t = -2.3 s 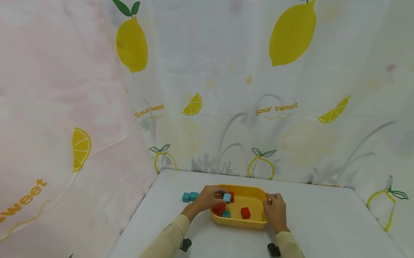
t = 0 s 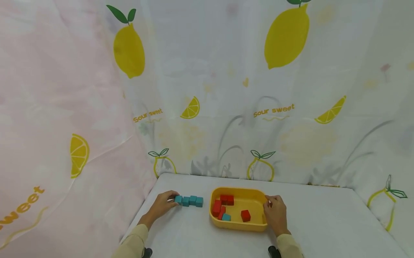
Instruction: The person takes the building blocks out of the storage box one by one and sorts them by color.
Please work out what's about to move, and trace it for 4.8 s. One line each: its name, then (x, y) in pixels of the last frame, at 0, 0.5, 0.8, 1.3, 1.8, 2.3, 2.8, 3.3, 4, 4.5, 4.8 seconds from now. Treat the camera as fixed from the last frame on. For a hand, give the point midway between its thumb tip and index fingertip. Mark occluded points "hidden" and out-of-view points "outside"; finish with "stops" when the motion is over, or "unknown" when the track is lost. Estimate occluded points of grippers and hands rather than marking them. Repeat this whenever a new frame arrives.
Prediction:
left hand: (175, 200) (175, 200) (176, 200) (176, 201) (177, 202) (181, 194) (194, 192) (208, 196) (223, 208) (226, 218) (224, 219)

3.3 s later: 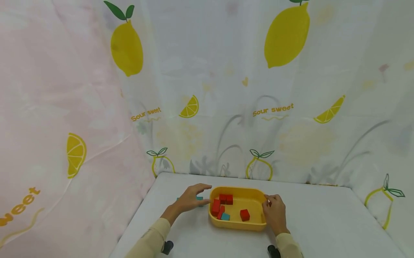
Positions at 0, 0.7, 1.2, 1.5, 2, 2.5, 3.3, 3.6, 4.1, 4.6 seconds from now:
teal cube block: (225, 216) (225, 216) (225, 216) (226, 217) (225, 217) (228, 215) (229, 209) (231, 211) (232, 207) (229, 207)
left hand: (207, 195) (222, 207) (225, 218) (224, 219) (223, 219) (226, 218) (227, 213) (231, 212) (230, 209) (227, 208)

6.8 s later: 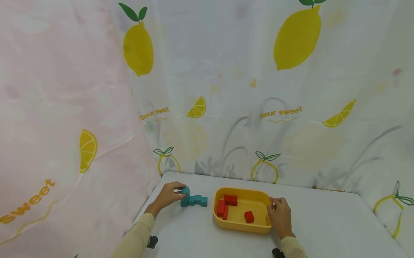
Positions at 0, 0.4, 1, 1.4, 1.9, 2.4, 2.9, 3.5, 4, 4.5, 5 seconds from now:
teal cube block: (186, 191) (182, 193) (177, 194) (176, 197) (176, 199) (177, 201) stops
left hand: (183, 192) (179, 193) (174, 195) (173, 198) (173, 200) (174, 201) (175, 202) (177, 191) (188, 184) (207, 187) (227, 193)

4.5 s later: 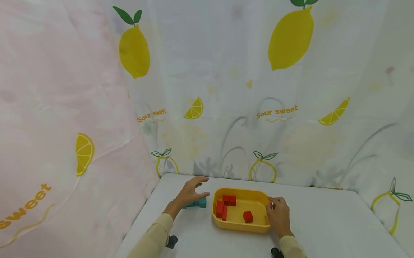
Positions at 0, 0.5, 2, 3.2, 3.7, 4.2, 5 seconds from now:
red cube block: (248, 217) (248, 217) (248, 217) (248, 217) (249, 214) (242, 205) (224, 194)
left hand: (206, 187) (225, 193) (249, 216) (249, 219) (249, 215) (241, 207) (223, 195)

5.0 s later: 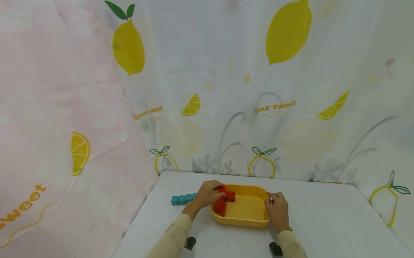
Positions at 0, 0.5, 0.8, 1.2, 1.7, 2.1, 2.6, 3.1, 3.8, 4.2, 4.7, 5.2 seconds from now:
red cube block: (223, 191) (209, 189) (205, 191) (203, 195) (203, 202) (204, 205) (203, 207) (202, 208) stops
left hand: (222, 191) (209, 190) (205, 192) (203, 196) (203, 203) (203, 206) (203, 208) (202, 210) (202, 211) (202, 211) (203, 202) (215, 195)

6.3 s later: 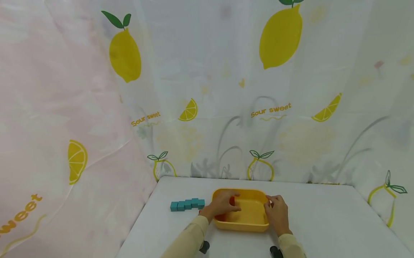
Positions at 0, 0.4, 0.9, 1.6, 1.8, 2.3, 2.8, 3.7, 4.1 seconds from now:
red cube block: (232, 201) (234, 203) (234, 204) (233, 205) (233, 205) (239, 206) (239, 206) (239, 206) (235, 202)

